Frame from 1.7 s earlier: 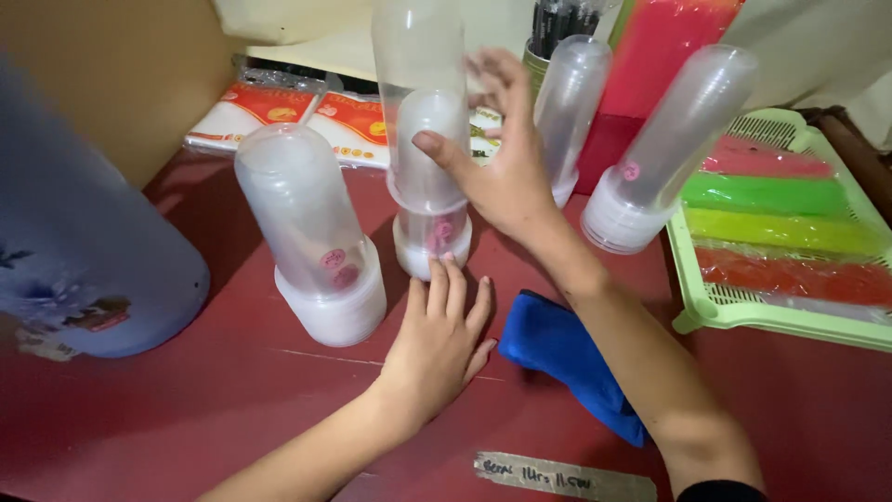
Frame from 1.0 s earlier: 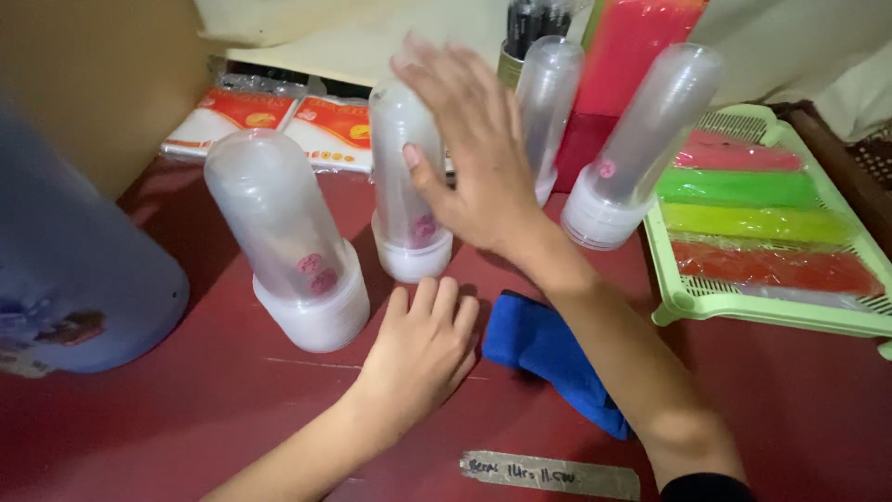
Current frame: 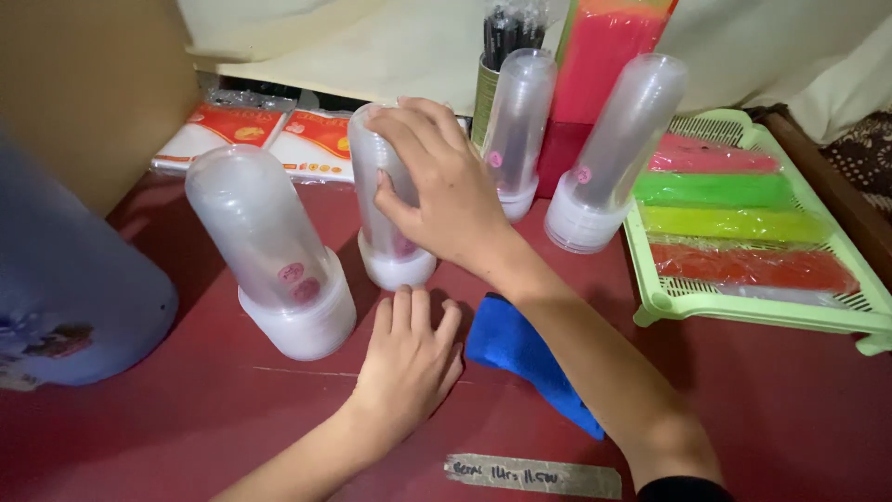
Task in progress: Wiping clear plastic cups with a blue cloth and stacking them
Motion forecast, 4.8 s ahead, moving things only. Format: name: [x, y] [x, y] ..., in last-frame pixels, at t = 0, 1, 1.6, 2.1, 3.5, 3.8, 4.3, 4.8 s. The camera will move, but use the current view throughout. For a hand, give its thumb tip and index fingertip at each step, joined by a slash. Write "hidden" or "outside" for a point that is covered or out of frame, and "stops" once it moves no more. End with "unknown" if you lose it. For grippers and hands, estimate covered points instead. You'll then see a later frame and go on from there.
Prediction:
left hand: [458, 345]/[442, 306] [427, 322]/[412, 267] [441, 317]/[425, 261] [502, 334]/[491, 260] [585, 235]/[526, 197] [582, 237]/[532, 196] [584, 235]/[535, 196] [578, 237]/[549, 190]
right hand: [386, 172]/[368, 124] [385, 177]/[365, 130] [595, 64]/outside [620, 103]/[653, 37] [626, 47]/[646, 35] [637, 47]/[655, 30] [645, 40]/[659, 21] [654, 38]/[677, 3]

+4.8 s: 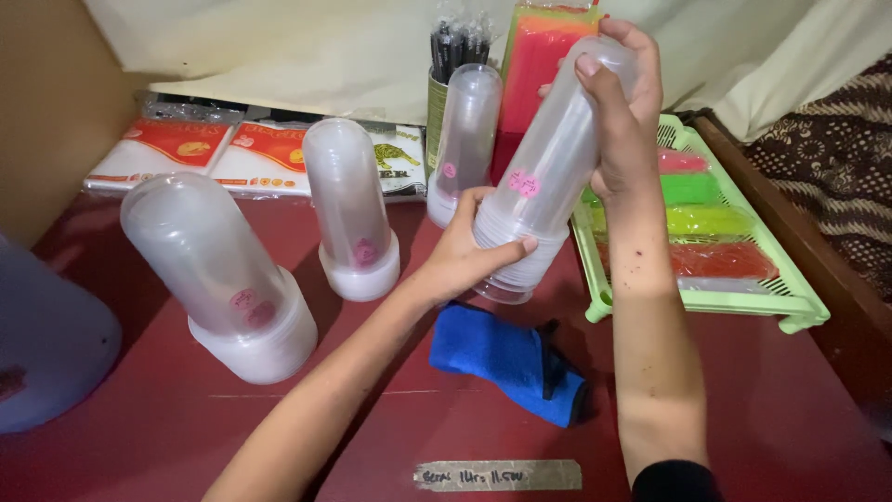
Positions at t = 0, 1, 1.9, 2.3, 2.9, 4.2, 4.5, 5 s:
stack of clear plastic cups: [552, 167] [539, 160] [512, 120] [518, 115] [550, 105] [553, 147] [554, 152] [546, 186]
clear plastic cup: [510, 276] [510, 276] [510, 276] [510, 276] [510, 276] [452, 170] [465, 188] [462, 189]
left hand: [530, 245]/[501, 199] [517, 248]/[486, 187] [499, 211]/[467, 159] [502, 209]/[462, 147] [532, 207]/[461, 96] [483, 153]/[414, 93] [486, 150]/[434, 110] [479, 156]/[433, 114]
right hand: [583, 61]/[603, 27] [561, 74]/outside [545, 118]/[582, 0] [507, 149]/[568, 13] [539, 171]/[516, 105] [531, 206]/[526, 177] [551, 204]/[540, 157] [551, 175]/[561, 107]

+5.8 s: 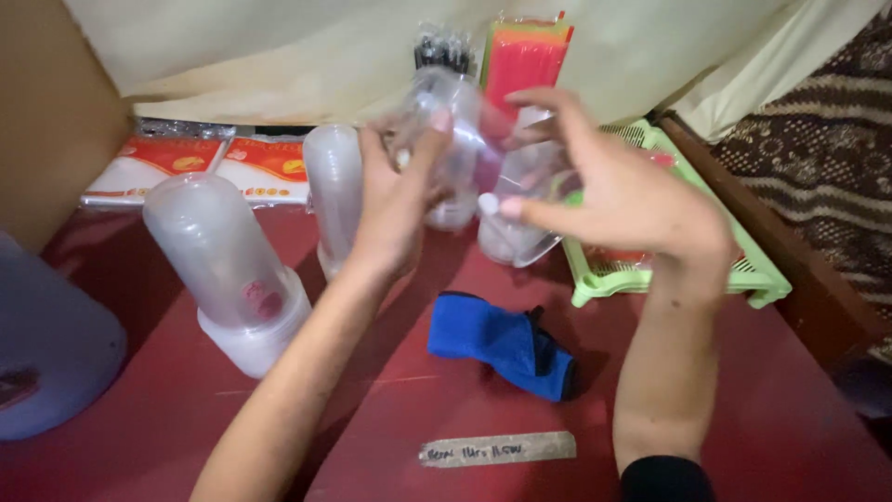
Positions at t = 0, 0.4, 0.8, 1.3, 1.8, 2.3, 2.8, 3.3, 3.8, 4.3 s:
clear plastic cup: [477, 165] [520, 205] [502, 220] [491, 254] [495, 378] [483, 361] [469, 369] [479, 374] [481, 373] [460, 387]
blue cloth: [502, 343] [502, 343] [480, 356] [557, 336] [557, 357] [557, 346] [533, 335] [551, 418] [521, 449] [519, 452]
left hand: [436, 121]/[413, 117] [513, 231]/[546, 142] [505, 160]/[497, 149] [451, 186]/[498, 246] [455, 306]/[513, 322] [440, 289]/[509, 308] [450, 299]/[495, 326] [469, 306]/[505, 340] [452, 298]/[499, 342] [419, 294]/[485, 328]
right hand: [501, 214]/[516, 103] [619, 129]/[533, 106] [474, 398]/[445, 342] [544, 321]/[533, 290] [554, 334]/[545, 281] [555, 352]/[547, 282] [558, 348]/[519, 342] [574, 427]/[529, 402] [557, 479]/[505, 451] [542, 490]/[494, 477]

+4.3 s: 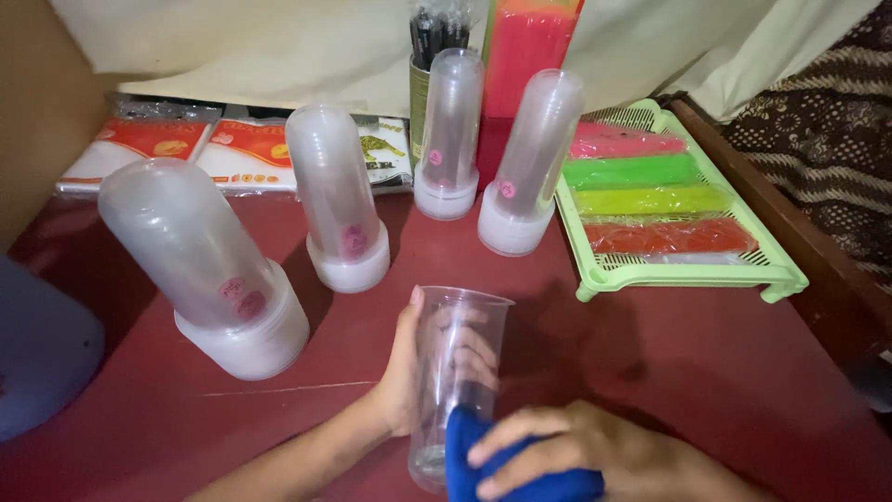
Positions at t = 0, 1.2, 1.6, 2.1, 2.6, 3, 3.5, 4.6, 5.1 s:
clear plastic cup: [454, 388] [461, 381] [466, 385] [459, 376] [479, 394] [471, 387] [482, 394] [474, 392] [462, 381]
blue cloth: [516, 467] [506, 391] [530, 405] [517, 414] [535, 361] [520, 455] [521, 377] [526, 381] [524, 374]
left hand: [411, 289]/[482, 324] [444, 297]/[492, 329] [437, 299]/[482, 320] [425, 285]/[481, 323] [472, 328]/[500, 312] [477, 318]/[492, 327] [466, 312]/[501, 318] [456, 313]/[479, 312] [449, 300]/[492, 313]
right hand: outside/[488, 496] [530, 420]/[480, 402] [560, 452]/[512, 412] [528, 449]/[491, 430] [563, 382]/[520, 365] outside/[505, 477] [544, 400]/[497, 393] [528, 408]/[501, 396] [534, 397]/[500, 387]

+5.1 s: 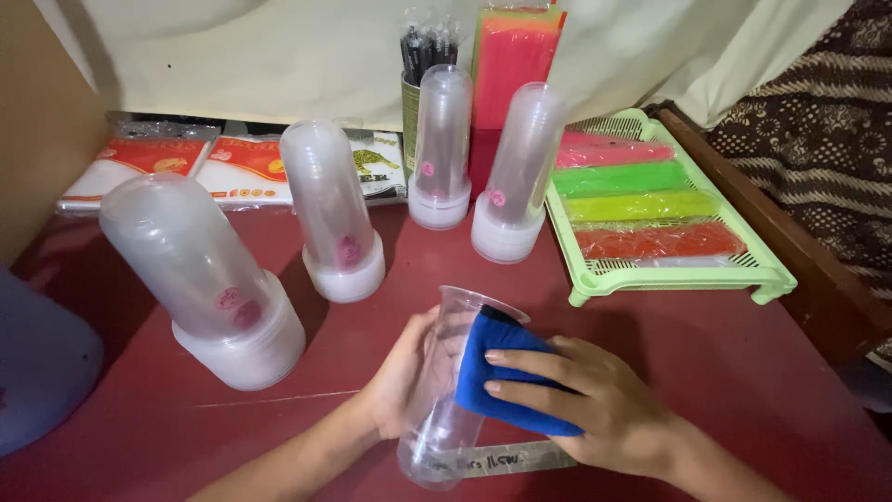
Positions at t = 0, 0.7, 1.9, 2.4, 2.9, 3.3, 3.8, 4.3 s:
left hand: [442, 307]/[484, 319] [456, 320]/[506, 334] [438, 301]/[488, 326] [441, 307]/[514, 342] [433, 313]/[496, 330] [431, 301]/[493, 313] [438, 308]/[487, 326] [449, 309]/[501, 311]

